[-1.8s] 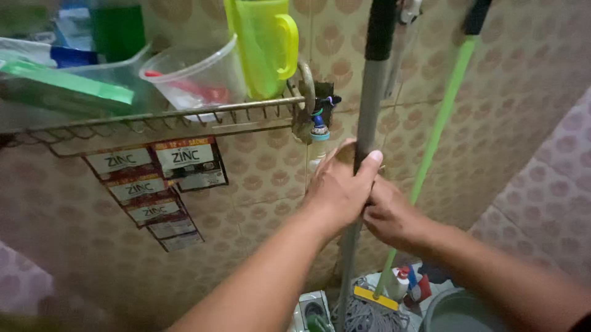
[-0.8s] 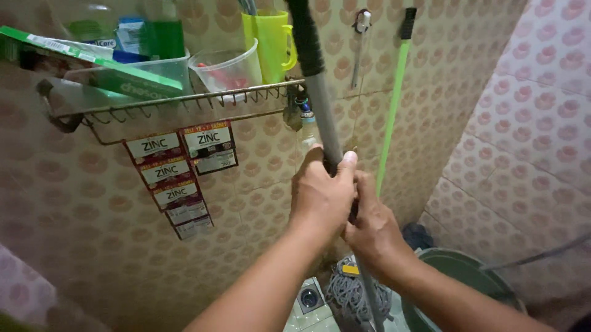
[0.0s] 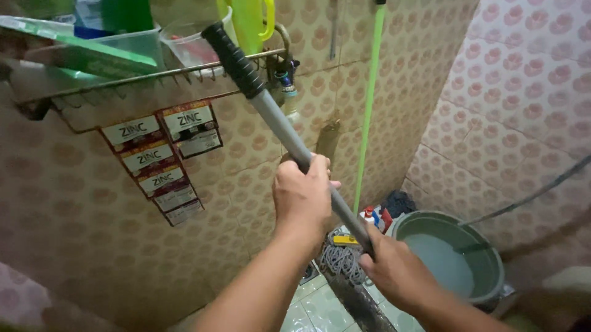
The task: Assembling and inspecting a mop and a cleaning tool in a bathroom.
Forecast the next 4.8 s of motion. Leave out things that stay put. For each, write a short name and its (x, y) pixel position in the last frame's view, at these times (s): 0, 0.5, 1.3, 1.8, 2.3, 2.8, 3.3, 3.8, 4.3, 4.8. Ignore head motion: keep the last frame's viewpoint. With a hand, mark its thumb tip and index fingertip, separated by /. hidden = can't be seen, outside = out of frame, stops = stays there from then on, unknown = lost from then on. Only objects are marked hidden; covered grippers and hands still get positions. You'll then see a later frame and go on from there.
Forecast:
gray-handled green floor brush: (342, 208) (340, 219) (364, 230) (353, 244) (356, 244) (366, 241) (363, 246) (310, 248) (340, 246) (347, 258)
left hand: (322, 156)/(324, 170) (329, 174)/(333, 184) (364, 184)/(363, 192) (335, 195)/(334, 208) (332, 193)/(332, 205) (350, 183)/(349, 192) (352, 193)/(346, 203) (291, 184)/(288, 194) (320, 193)/(315, 202) (332, 203)/(329, 215)
right hand: (363, 259)/(364, 224) (364, 271)/(365, 244) (391, 281)/(386, 257) (399, 285)/(388, 261) (406, 278)/(394, 257) (410, 287)/(400, 256) (386, 292)/(379, 254) (332, 304)/(329, 270) (371, 289)/(375, 269) (371, 293)/(372, 280)

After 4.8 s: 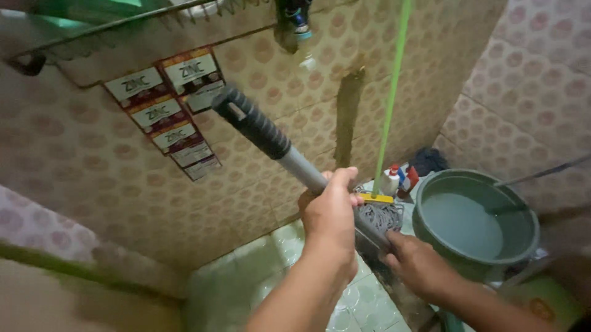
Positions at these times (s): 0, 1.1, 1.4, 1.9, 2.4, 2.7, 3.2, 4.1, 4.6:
gray-handled green floor brush: (362, 226) (371, 218) (356, 218) (308, 200) (346, 220) (345, 228) (296, 230) (286, 226) (292, 253)
left hand: (348, 169)/(343, 182) (363, 163)/(357, 171) (343, 157)/(341, 167) (288, 123)/(281, 135) (331, 175)/(325, 189) (332, 180)/(324, 190) (263, 171)/(248, 187) (251, 169)/(244, 182) (258, 197)/(245, 211)
right hand: (386, 259)/(388, 246) (392, 252)/(393, 238) (370, 251)/(371, 236) (325, 232)/(330, 220) (387, 247)/(380, 228) (370, 252)/(371, 244) (320, 258)/(326, 244) (306, 272)/(314, 227) (323, 286)/(334, 279)

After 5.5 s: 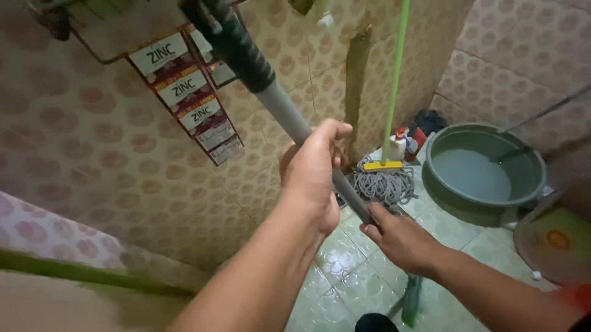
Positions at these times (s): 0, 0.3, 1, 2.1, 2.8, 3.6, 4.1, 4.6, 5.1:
gray-handled green floor brush: (349, 195) (355, 185) (400, 203) (390, 181) (394, 164) (419, 208) (440, 247) (433, 200) (487, 257)
left hand: (344, 125)/(331, 141) (350, 108)/(332, 125) (416, 143)/(410, 154) (406, 113)/(391, 126) (419, 93)/(406, 106) (456, 139)/(437, 163) (477, 190)/(460, 212) (503, 125)/(475, 150) (536, 201)/(508, 222)
right hand: (364, 228)/(369, 217) (369, 226)/(380, 220) (409, 250)/(416, 239) (405, 236)/(408, 227) (395, 209)/(407, 202) (411, 250)/(414, 233) (438, 281)/(445, 272) (421, 240)/(429, 232) (477, 305)/(483, 281)

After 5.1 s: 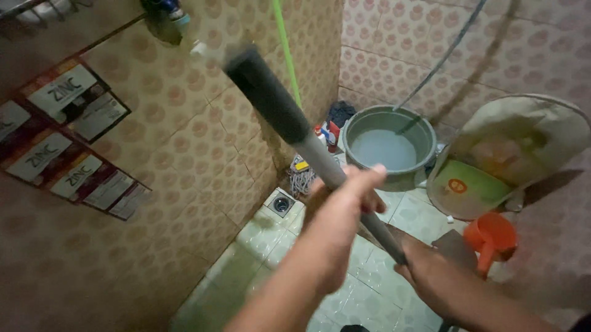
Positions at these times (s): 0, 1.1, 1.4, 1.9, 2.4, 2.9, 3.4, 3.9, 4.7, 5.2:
gray-handled green floor brush: (377, 228) (272, 182) (293, 199) (349, 228) (287, 197) (224, 161) (286, 191) (265, 181) (223, 168) (241, 184)
left hand: (378, 174)/(365, 198) (247, 105)/(240, 130) (264, 135)/(261, 150) (337, 180)/(334, 196) (267, 135)/(262, 155) (170, 54)/(167, 83) (262, 128)/(258, 152) (232, 99)/(249, 121) (170, 78)/(181, 118) (191, 94)/(208, 117)
right hand: (392, 269)/(393, 245) (295, 211)/(307, 210) (327, 237)/(335, 227) (379, 268)/(385, 258) (311, 228)/(317, 219) (259, 194)/(263, 189) (318, 233)/(320, 221) (289, 206)/(290, 202) (264, 205)/(263, 195) (272, 205)/(279, 198)

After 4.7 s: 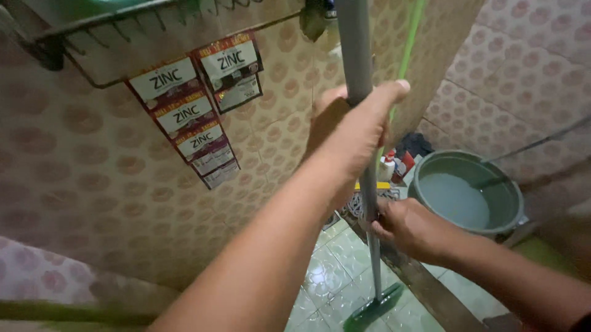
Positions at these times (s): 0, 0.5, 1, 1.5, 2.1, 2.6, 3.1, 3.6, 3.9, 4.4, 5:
gray-handled green floor brush: (368, 180) (369, 198) (376, 161) (419, 135) (401, 143) (410, 154) (405, 168) (403, 205) (416, 234) (433, 281) (433, 312)
left hand: (401, 86)/(383, 126) (409, 106)/(400, 131) (430, 95)/(402, 99) (348, 217)/(350, 203) (389, 191)/(382, 178) (400, 188)/(388, 182) (390, 210)/(372, 202) (397, 249)/(378, 235) (414, 277)/(392, 268) (432, 330)/(411, 328) outside
right hand: (373, 225)/(372, 214) (371, 225)/(378, 220) (371, 192)/(375, 185) (391, 179)/(399, 191) (390, 164)/(401, 184) (414, 118)/(410, 120) (411, 110)/(438, 115) (403, 146)/(429, 147) (412, 174)/(438, 177) (425, 226)/(442, 236) (420, 251)/(448, 265)

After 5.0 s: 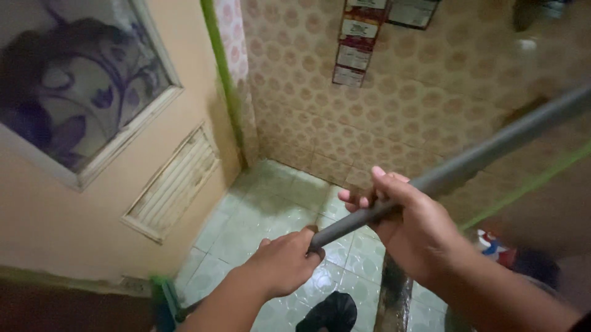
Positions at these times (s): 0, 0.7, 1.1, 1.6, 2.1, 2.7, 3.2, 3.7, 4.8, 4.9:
gray-handled green floor brush: (345, 225) (321, 228) (317, 241) (308, 260) (323, 256) (422, 237) (419, 252) (395, 267) (437, 253) (424, 246)
left hand: (318, 256)/(310, 249) (299, 259)/(292, 248) (294, 271)/(285, 261) (288, 291)/(280, 283) (302, 285)/(296, 266) (395, 259)/(387, 242) (387, 276)/(380, 263) (370, 286)/(362, 278) (416, 271)/(403, 265) (403, 262)/(394, 252)
right hand: (381, 167)/(385, 192) (348, 169)/(354, 192) (344, 186)/(348, 209) (324, 214)/(326, 233) (327, 223)/(330, 239) (447, 197)/(450, 217) (452, 215)/(447, 225) (421, 253)/(413, 255) (482, 234)/(469, 238) (460, 229)/(452, 231)

